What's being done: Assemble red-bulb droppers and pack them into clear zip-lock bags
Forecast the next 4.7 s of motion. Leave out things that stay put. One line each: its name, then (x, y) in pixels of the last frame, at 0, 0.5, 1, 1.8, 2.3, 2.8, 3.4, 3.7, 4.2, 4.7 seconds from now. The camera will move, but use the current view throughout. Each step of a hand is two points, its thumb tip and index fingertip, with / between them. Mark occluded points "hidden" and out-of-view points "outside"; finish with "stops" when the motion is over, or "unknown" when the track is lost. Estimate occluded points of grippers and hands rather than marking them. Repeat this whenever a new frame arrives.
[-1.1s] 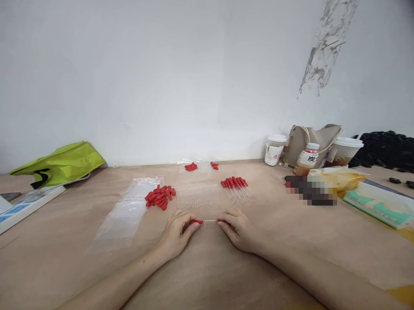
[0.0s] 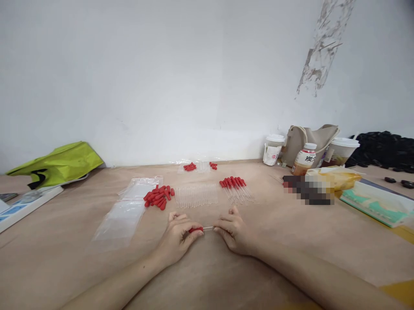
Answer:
red rubber bulb: (197, 229) (196, 233) (198, 224) (223, 181) hidden hidden hidden hidden hidden hidden
red rubber bulb: hidden hidden hidden hidden hidden (152, 196) (191, 223) (191, 224) (196, 222) (196, 227)
clear glass dropper tube: hidden hidden hidden hidden hidden hidden (227, 201) (220, 213) (211, 221) (211, 225)
left hand: (203, 231)/(203, 233) (203, 233)/(202, 235) (199, 232)/(200, 219) (191, 225)/(193, 214) (189, 220)/(188, 221) (167, 206)/(160, 207) (188, 222)/(187, 225) (193, 226)/(197, 223) (198, 224)/(200, 224) (201, 227)/(203, 233)
right hand: (218, 228)/(214, 231) (213, 231)/(214, 240) (218, 228)/(221, 231) (225, 186)/(229, 192) (219, 190)/(221, 192) unknown

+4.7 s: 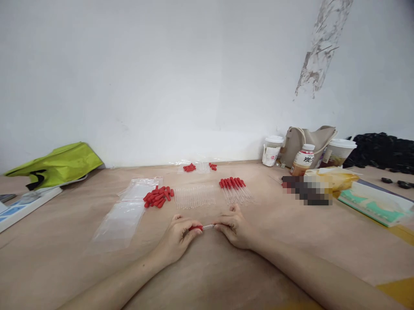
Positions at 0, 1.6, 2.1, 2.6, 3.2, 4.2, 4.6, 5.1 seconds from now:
red rubber bulb: (197, 227) (224, 181) (237, 182) hidden hidden hidden hidden hidden
clear glass dropper tube: (211, 226) (230, 192) hidden hidden hidden hidden hidden hidden
red rubber bulb: hidden hidden hidden hidden (151, 201) (195, 227) (195, 224) (195, 224)
clear glass dropper tube: hidden hidden hidden hidden (212, 195) (218, 211) (212, 222) (209, 223)
left hand: (201, 228)/(203, 233) (189, 223)/(190, 213) (189, 223)/(191, 223) (190, 224)/(192, 223) (157, 198)/(156, 198) (195, 230)/(196, 219) (198, 224)/(201, 225) (198, 224)/(200, 227)
right hand: (218, 225)/(213, 229) (235, 196)/(234, 201) (235, 188)/(239, 195) (219, 193)/(222, 195) (217, 195)/(217, 195) (228, 214)/(221, 213) (221, 224)/(217, 226) (218, 223)/(213, 224)

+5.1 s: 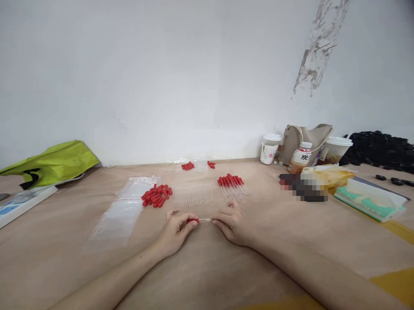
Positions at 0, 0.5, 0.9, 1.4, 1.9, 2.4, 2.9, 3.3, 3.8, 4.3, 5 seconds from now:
red rubber bulb: (193, 221) (194, 225) (193, 230) (192, 226) (235, 171) (239, 179) hidden hidden hidden hidden hidden
clear glass dropper tube: (208, 220) (208, 223) (206, 229) (204, 227) (241, 179) hidden hidden hidden hidden hidden hidden
red rubber bulb: hidden hidden hidden hidden hidden hidden hidden (155, 204) (192, 219) stops
clear glass dropper tube: hidden hidden hidden hidden hidden hidden hidden (210, 194) (213, 186) (211, 212) (207, 219)
left hand: (197, 221)/(198, 225) (197, 226)/(199, 229) (197, 231)/(200, 233) (197, 228)/(199, 230) (184, 217)/(186, 216) (189, 223)/(180, 229) (173, 205)/(169, 206) (164, 203)/(158, 204) (188, 221)/(188, 221) (196, 220)/(198, 222) (196, 221)/(198, 223)
right hand: (216, 221)/(211, 222) (215, 223)/(214, 228) (212, 229)/(215, 237) (210, 228)/(212, 237) (241, 180)/(241, 187) (237, 182)/(240, 189) (226, 186)/(226, 190) (213, 189)/(215, 189) (220, 193)/(217, 191) (218, 215)/(213, 216) (214, 220)/(206, 219)

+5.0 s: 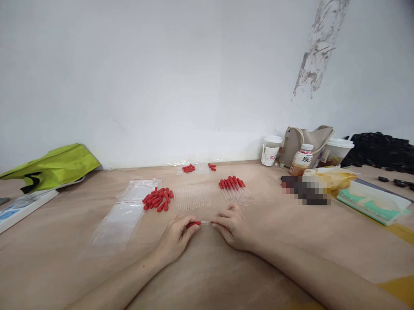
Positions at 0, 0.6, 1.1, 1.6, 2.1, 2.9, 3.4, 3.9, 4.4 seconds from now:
red rubber bulb: (194, 224) (195, 233) (195, 232) (219, 181) (218, 184) (216, 184) stops
clear glass dropper tube: (209, 223) (208, 231) (205, 231) (222, 191) hidden hidden hidden (218, 197) (218, 197)
red rubber bulb: hidden hidden hidden hidden hidden (159, 206) (191, 231) (192, 227) (194, 231)
clear glass dropper tube: hidden hidden hidden hidden hidden (209, 195) (219, 189) (209, 224) (209, 229)
left hand: (197, 225)/(200, 227) (201, 234)/(200, 237) (201, 234)/(201, 235) (185, 217)/(186, 212) (177, 213)/(174, 211) (165, 205)/(161, 207) (191, 233)/(195, 231) (195, 229)/(196, 230) (199, 232)/(201, 238)
right hand: (216, 224)/(208, 223) (215, 230)/(212, 235) (211, 233)/(212, 237) (222, 187)/(225, 196) (221, 189)/(223, 194) (211, 192)/(213, 190) (223, 192)/(221, 192) (218, 227)/(212, 227) (217, 228)/(209, 230)

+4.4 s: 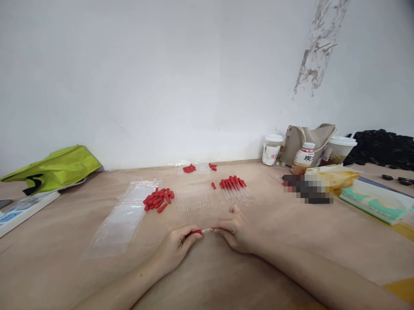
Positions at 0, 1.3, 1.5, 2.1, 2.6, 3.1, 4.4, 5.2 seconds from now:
red rubber bulb: (195, 232) (220, 183) stops
clear glass dropper tube: (210, 230) (224, 194) hidden hidden hidden hidden hidden hidden
red rubber bulb: hidden hidden (160, 207) (158, 207) (184, 217) (193, 222) (196, 236) (195, 235)
clear glass dropper tube: hidden hidden hidden (209, 196) (212, 186) (208, 219) (207, 233) (207, 233)
left hand: (200, 233)/(203, 238) (174, 210)/(172, 203) (167, 207)/(164, 205) (165, 205)/(163, 206) (186, 220)/(187, 214) (196, 224)/(199, 224) (200, 237)/(204, 238) (199, 235)/(195, 245)
right hand: (218, 228)/(211, 230) (225, 190)/(228, 199) (221, 186)/(224, 194) (212, 192)/(215, 194) (217, 191)/(217, 191) (217, 222)/(210, 221) (212, 232)/(212, 238) (218, 232)/(215, 237)

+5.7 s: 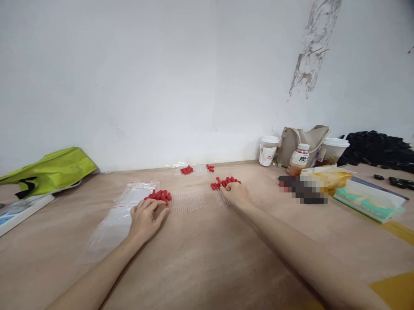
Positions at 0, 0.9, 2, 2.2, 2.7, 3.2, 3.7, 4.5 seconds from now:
red rubber bulb: hidden (156, 206) (182, 219) (189, 229) (190, 229) (191, 233) (194, 236) (190, 227)
clear glass dropper tube: hidden (204, 198) (215, 205) (212, 214) (204, 229) (205, 231) (205, 233) (204, 230)
left hand: (167, 208)/(166, 205) (164, 207)/(161, 202) (183, 222)/(185, 218) (194, 232)/(195, 231) (195, 231)/(197, 234) (196, 235)/(197, 238) (197, 236)/(199, 241) (190, 231)/(204, 226)
right hand: (223, 187)/(226, 197) (205, 194)/(210, 194) (219, 208)/(216, 209) (221, 219)/(214, 217) (214, 231)/(205, 231) (214, 231)/(212, 235) (214, 233)/(212, 237) (209, 233)/(211, 235)

